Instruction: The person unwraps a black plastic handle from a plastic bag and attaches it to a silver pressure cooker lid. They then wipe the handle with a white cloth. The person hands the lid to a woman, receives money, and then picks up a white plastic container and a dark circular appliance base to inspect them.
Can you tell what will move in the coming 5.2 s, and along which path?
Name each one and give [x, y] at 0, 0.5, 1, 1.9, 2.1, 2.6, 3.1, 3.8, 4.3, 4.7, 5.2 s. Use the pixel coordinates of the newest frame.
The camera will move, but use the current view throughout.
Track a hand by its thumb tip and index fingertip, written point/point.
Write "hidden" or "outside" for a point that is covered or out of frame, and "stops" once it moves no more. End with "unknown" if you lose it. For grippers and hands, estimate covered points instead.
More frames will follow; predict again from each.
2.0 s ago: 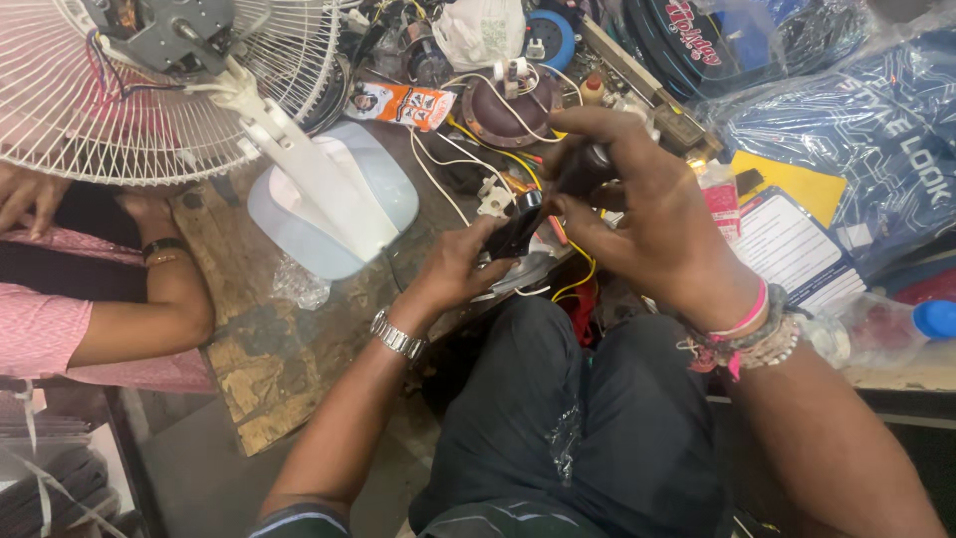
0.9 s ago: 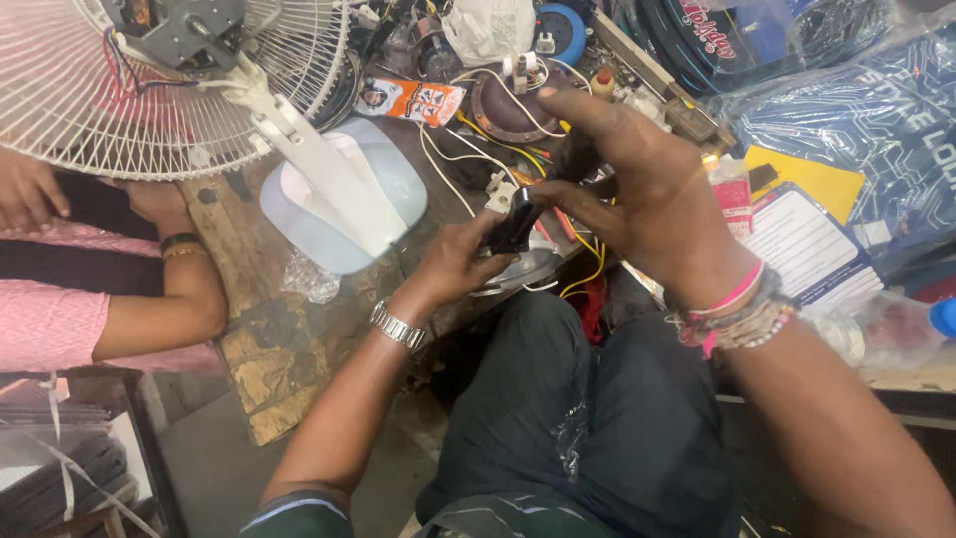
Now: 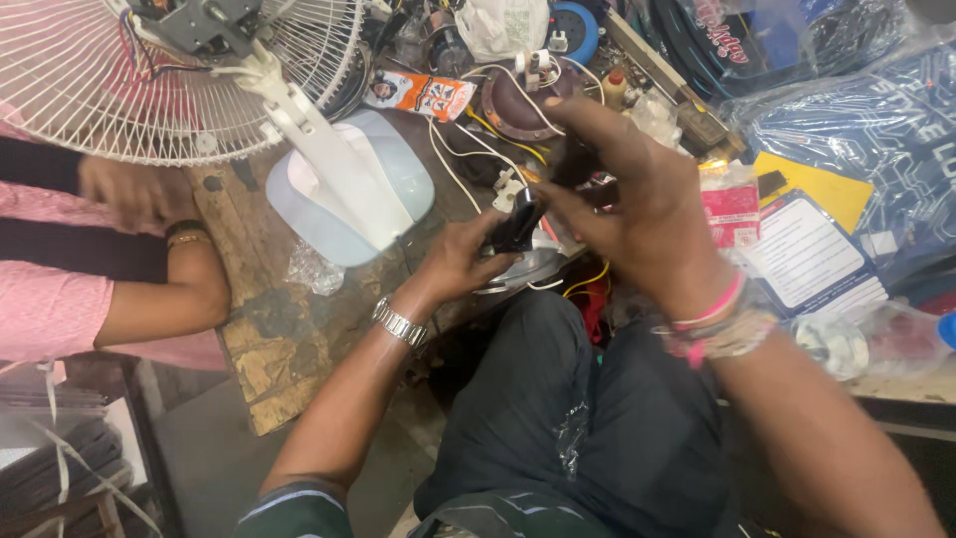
silver pressure cooker lid with black handle: [518, 260] [519, 263] [518, 261] [517, 261] [515, 260] [516, 259] [515, 262] [514, 260] [529, 270] [541, 263] [527, 260]
black-handled screwdriver: [568, 169] [567, 165] [562, 167] [562, 160] [558, 170] [549, 160] [543, 168] [548, 152] [577, 164] [590, 164] [572, 163]
left hand: [514, 261]/[511, 222] [516, 261]/[511, 224] [512, 261]/[508, 221] [511, 258]/[507, 219] [511, 258]/[507, 218] [510, 259]/[503, 220] [509, 260]/[502, 220] [510, 252]/[505, 213] [514, 257]/[512, 229] [526, 267]/[524, 246] [520, 262]/[513, 220]
right hand: [541, 194]/[554, 105] [556, 193]/[556, 111] [544, 195]/[547, 107] [545, 186]/[544, 107] [548, 198]/[539, 119] [543, 195]/[523, 109] [534, 199]/[524, 108] [531, 177]/[541, 90] [566, 182]/[538, 185] [579, 197]/[549, 211] [578, 116]/[542, 148]

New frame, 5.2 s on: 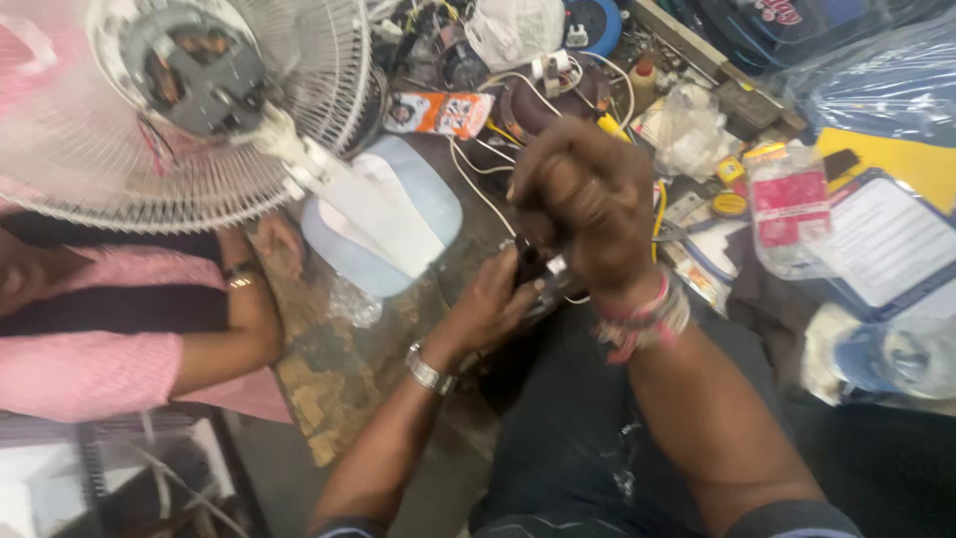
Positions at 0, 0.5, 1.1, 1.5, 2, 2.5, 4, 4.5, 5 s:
silver pressure cooker lid with black handle: [544, 287] hidden hidden hidden [542, 300] [505, 326] [520, 244] [568, 206] [574, 221]
black-handled screwdriver: [556, 217] [589, 252] [607, 215] [587, 218] [644, 268] [610, 227] hidden hidden hidden
left hand: [536, 289]/[525, 247] [547, 309]/[548, 293] [546, 302]/[542, 272] [541, 297]/[533, 254] [525, 301]/[510, 253] [465, 289]/[457, 269] [578, 435]/[562, 433] [606, 456]/[569, 458] [584, 402]/[569, 400]
right hand: [553, 174]/[527, 199] [598, 313]/[579, 307] [568, 256]/[574, 249] [536, 220]/[554, 224] [682, 277]/[696, 233] [650, 224]/[623, 229] [568, 351]/[581, 314] [578, 325]/[590, 308] [578, 332]/[603, 312]

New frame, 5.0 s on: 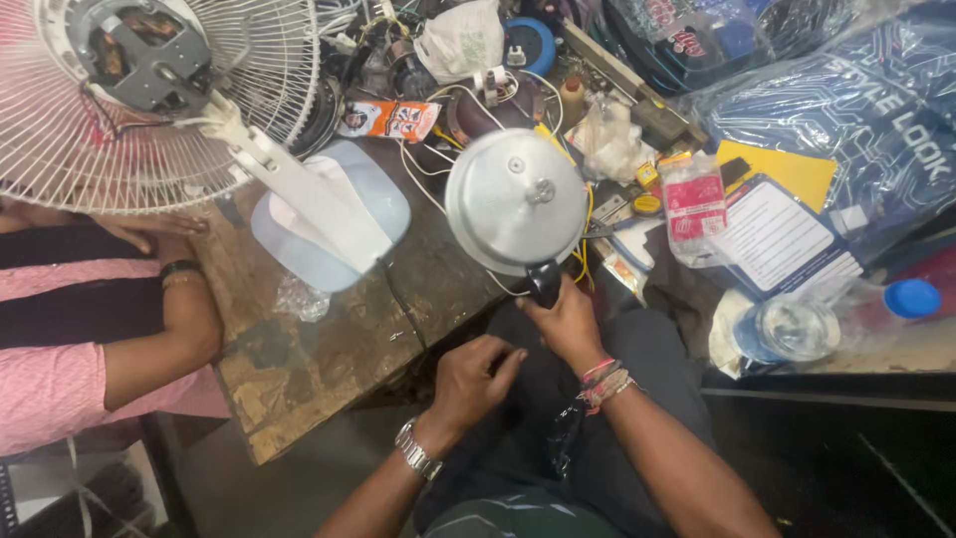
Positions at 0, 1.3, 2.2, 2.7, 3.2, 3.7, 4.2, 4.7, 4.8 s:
silver pressure cooker lid with black handle: [515, 202] [483, 388] [504, 393] [526, 388] [533, 386] [541, 394] [528, 397] [507, 425] [489, 423]
black-handled screwdriver: hidden [552, 331] [698, 191] [583, 253] [590, 250] [579, 259] [563, 272] [561, 270] [568, 260]
left hand: [524, 362]/[511, 362] [522, 373]/[537, 330] [549, 385]/[551, 343] [554, 391]/[560, 356] [554, 392]/[559, 357] [548, 399]/[540, 365] [539, 411]/[533, 366] [527, 409]/[528, 364] [505, 401]/[515, 365]
right hand: [521, 304]/[544, 287] [570, 329]/[574, 307] [685, 161]/[716, 131] [583, 196]/[588, 193] [631, 181]/[597, 228] [614, 197]/[576, 238] [594, 210]/[555, 242] [559, 224]/[553, 217] [573, 245]/[576, 218]

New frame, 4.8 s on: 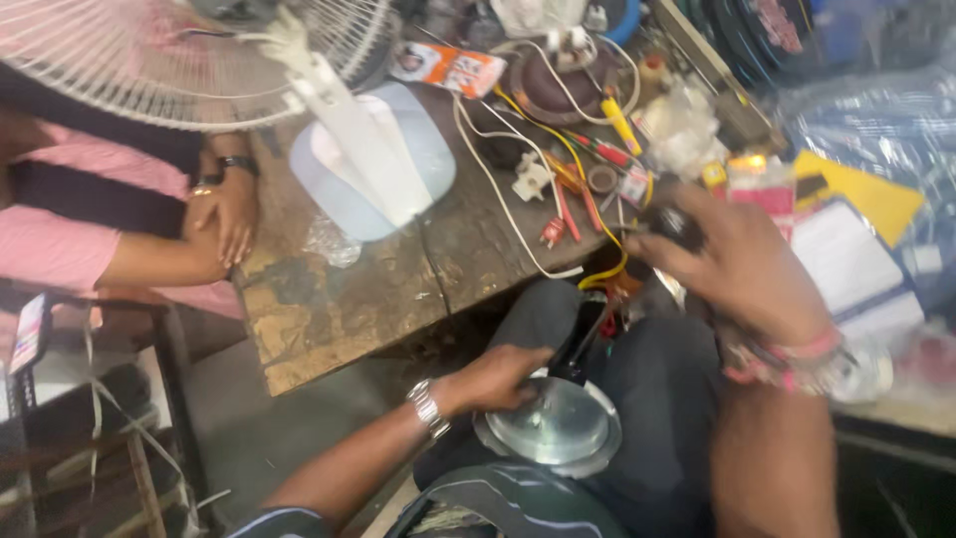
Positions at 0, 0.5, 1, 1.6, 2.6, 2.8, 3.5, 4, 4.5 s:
silver pressure cooker lid with black handle: [548, 421] [395, 301] [348, 269] [344, 280] [270, 308] stops
black-handled screwdriver: [639, 262] [597, 192] [574, 180] stops
left hand: [535, 392]/[551, 358] [363, 300]/[358, 287] [327, 301]/[322, 294] [306, 294]/[308, 293] [411, 313]/[398, 292] [416, 315]/[410, 299] [409, 290]/[389, 276] [400, 287]/[391, 279] [396, 282]/[384, 276]
right hand: [650, 246]/[656, 218] [652, 193]/[641, 190] [602, 219]/[593, 210] [596, 233]/[588, 223] [585, 241]/[579, 230] [583, 244]/[578, 233] [572, 251]/[573, 239] [515, 245]/[514, 235] [531, 250]/[529, 238]

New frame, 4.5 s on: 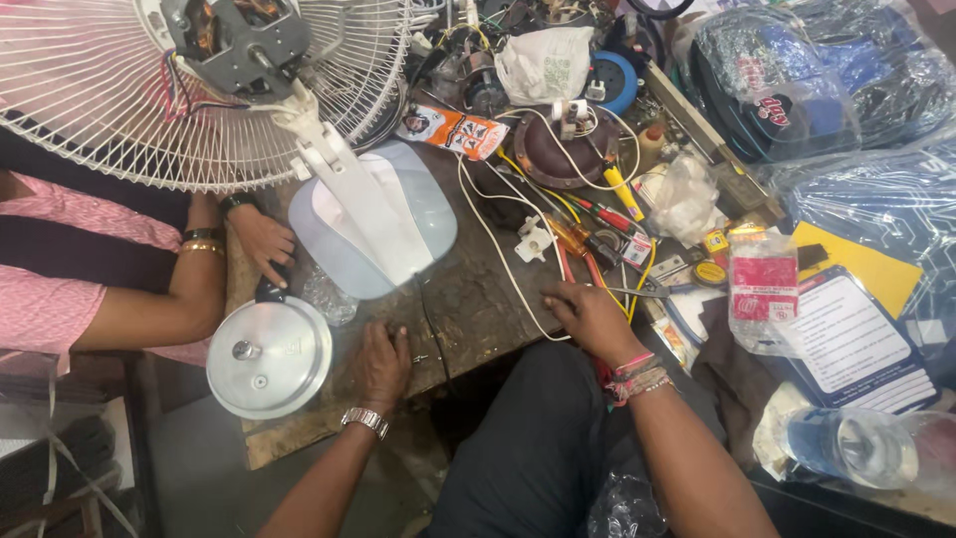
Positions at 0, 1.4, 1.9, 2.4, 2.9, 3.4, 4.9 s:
right hand: [548, 304]/[545, 291] [637, 234]/[635, 221] [643, 248]/[634, 230] [616, 258]/[611, 237] [595, 304]/[597, 286] outside [560, 360]/[568, 343]

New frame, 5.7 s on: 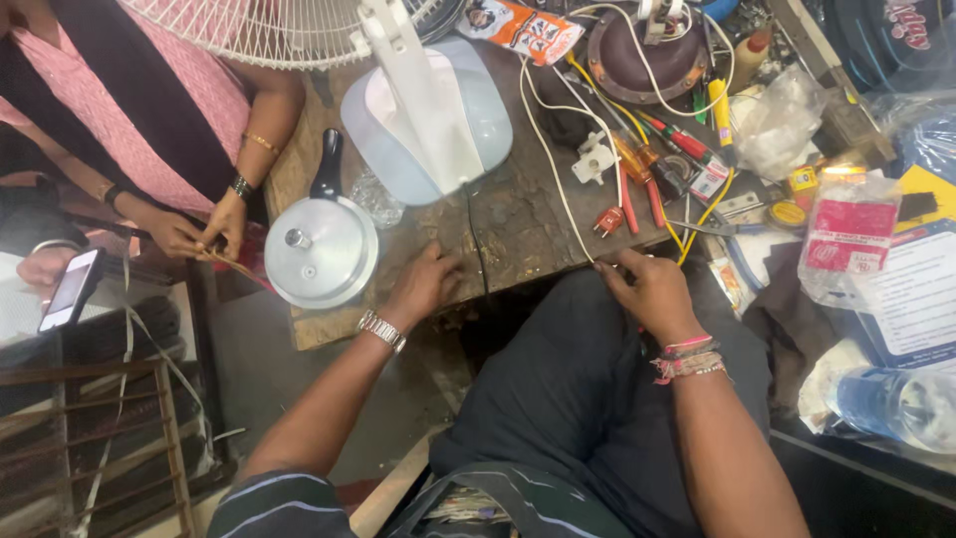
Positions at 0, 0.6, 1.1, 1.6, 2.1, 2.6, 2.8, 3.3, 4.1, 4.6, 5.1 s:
black fan power cord: [475, 242] [470, 270] [479, 274] [479, 204] [472, 236] [477, 262] [474, 270] [477, 233] stops
left hand: [458, 273]/[458, 264] [460, 204]/[463, 197] [472, 201]/[470, 202] [523, 231]/[523, 231] [557, 259]/[557, 261] [470, 206]/[467, 208] [467, 205]/[465, 207] [624, 283]/[624, 271] [548, 289]/[545, 267] [481, 267]/[442, 223] [484, 266]/[447, 217]
right hand: [599, 271]/[609, 264] [598, 265]/[606, 257] [598, 264]/[601, 254] [591, 267]/[591, 249] [606, 275]/[609, 264] [640, 294]/[644, 274] [631, 295]/[632, 276] [671, 245]/[680, 234] [619, 352]/[626, 349] [659, 269]/[669, 256] [660, 276]/[668, 266]

